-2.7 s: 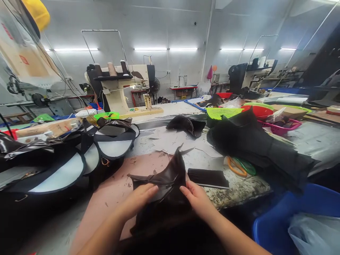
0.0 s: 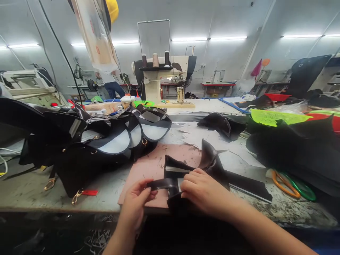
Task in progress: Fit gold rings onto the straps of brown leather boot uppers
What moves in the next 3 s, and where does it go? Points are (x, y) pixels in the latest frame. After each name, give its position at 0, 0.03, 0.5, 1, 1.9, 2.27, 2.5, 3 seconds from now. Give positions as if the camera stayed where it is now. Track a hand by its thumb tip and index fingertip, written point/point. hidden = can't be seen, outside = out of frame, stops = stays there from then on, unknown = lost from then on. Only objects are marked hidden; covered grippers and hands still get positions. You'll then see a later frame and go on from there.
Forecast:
dark brown leather boot upper: (197, 169) (195, 169) (197, 171) (201, 176) (202, 176) (201, 181) (199, 182) (210, 185)
narrow black reinforcing strip: (164, 184) (160, 182) (159, 187) (177, 198) (183, 201) (188, 203) (191, 204) (210, 199)
left hand: (154, 187)/(151, 179) (152, 186)/(149, 179) (143, 190)/(141, 182) (167, 206)/(174, 193) (179, 208)/(178, 194) (183, 216)/(181, 219) (186, 220)/(196, 213) (203, 218)/(218, 210)
right hand: (181, 192)/(184, 194) (182, 193)/(185, 195) (180, 200)/(185, 199) (186, 199)/(191, 205) (190, 198)/(198, 203) (200, 202)/(206, 207) (200, 200)/(205, 208) (221, 189)/(220, 180)

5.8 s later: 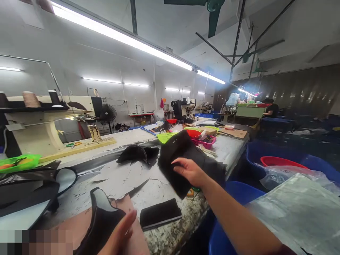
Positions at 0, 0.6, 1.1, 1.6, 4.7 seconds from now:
black fabric boot lining: (178, 159) (137, 248) outside outside outside
right hand: (172, 168)/(170, 166) (142, 250)/(146, 252) outside outside outside

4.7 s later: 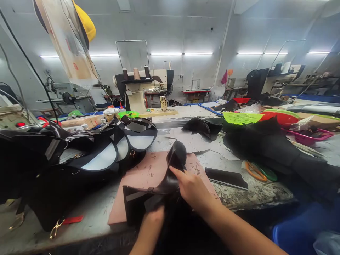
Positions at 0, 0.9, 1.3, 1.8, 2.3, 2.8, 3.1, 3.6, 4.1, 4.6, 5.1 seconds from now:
dark brown leather boot upper: (162, 186) (165, 186) (192, 193) (212, 178) (209, 185) (207, 189) (206, 188) (197, 192) (198, 190) (209, 189) (220, 193)
black fabric boot lining: (169, 209) (140, 205) (192, 198) (217, 174) (210, 177) (206, 178) (206, 177) (194, 173) (194, 172) (205, 172) (217, 173)
left hand: (159, 194)/(159, 190) (134, 226)/(132, 192) (176, 203)/(190, 211) (215, 202)/(218, 213) unknown
right hand: (181, 179)/(169, 167) (148, 239)/(152, 249) (216, 226)/(217, 225) (241, 210)/(239, 218) (232, 206)/(232, 210) (224, 193)/(227, 201) (222, 189)/(226, 197) (216, 209)/(206, 201) (210, 204)/(204, 182) (227, 209)/(221, 185) (239, 199)/(240, 192)

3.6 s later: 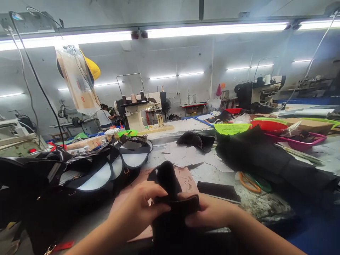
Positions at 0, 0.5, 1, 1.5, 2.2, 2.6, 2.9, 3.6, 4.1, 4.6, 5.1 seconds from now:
dark brown leather boot upper: (171, 205) (171, 203) (177, 201) (187, 205) (212, 224) (211, 236) (211, 237) (218, 238) (208, 234) (199, 227) (198, 217)
black fabric boot lining: (170, 188) (169, 186) (175, 186) (186, 186) (217, 196) (219, 205) (224, 215) (222, 205) (216, 204) (208, 199) (207, 194)
left hand: (166, 204)/(166, 207) (164, 209)/(169, 204) (169, 210)/(179, 206) (183, 205)/(185, 207) unknown
right hand: (185, 221)/(179, 214) (179, 216)/(178, 196) (184, 218)/(186, 197) (199, 210)/(200, 203) (245, 223)/(248, 222) (247, 228)/(239, 221) (250, 237)/(237, 229) (234, 233)/(232, 224) (227, 222)/(231, 225) (211, 209)/(216, 210) (219, 202)/(221, 205)

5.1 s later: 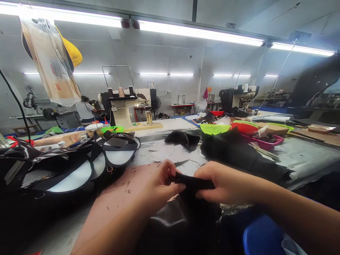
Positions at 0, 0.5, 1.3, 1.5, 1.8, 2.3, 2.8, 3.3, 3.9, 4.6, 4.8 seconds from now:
dark brown leather boot upper: (182, 212) (181, 214) (178, 181) (176, 179) (171, 180) (154, 199) (154, 198) (155, 197) (151, 194) (147, 196) (147, 196)
black fabric boot lining: (191, 190) (182, 191) (162, 188) (159, 197) (153, 216) (136, 194) (137, 196) (138, 193) (138, 188) (168, 174) (169, 174)
left hand: (184, 188)/(172, 179) (163, 208)/(166, 186) (155, 154)/(154, 161) (150, 152)/(150, 157) (136, 186)/(137, 184) (139, 214)/(142, 203) (139, 231)/(148, 215) (136, 218)/(142, 215) (130, 212)/(137, 211) (127, 207)/(133, 202) (127, 209)/(134, 202)
right hand: (201, 197)/(203, 200) (194, 201)/(192, 201) (154, 228)/(156, 228) (162, 242)/(162, 221) (190, 169)/(187, 169) (167, 181)/(168, 182) (174, 174)/(177, 176) (171, 200)/(166, 198) (159, 192)/(158, 192) (171, 198)/(170, 198) (168, 194)/(173, 197)

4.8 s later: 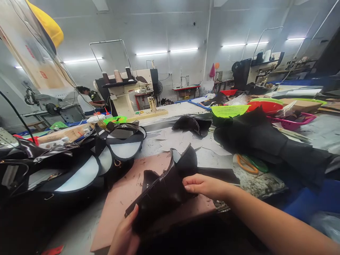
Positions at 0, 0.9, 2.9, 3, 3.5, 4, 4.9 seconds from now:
dark brown leather boot upper: (160, 193) (165, 186) (164, 178) (165, 179) (168, 183) (165, 178) (178, 170)
black fabric boot lining: (183, 166) (184, 160) (152, 194) (152, 196) (152, 204) (159, 198) (188, 171)
right hand: (185, 191)/(191, 194) (190, 190)/(185, 187) (184, 189)/(176, 187) unknown

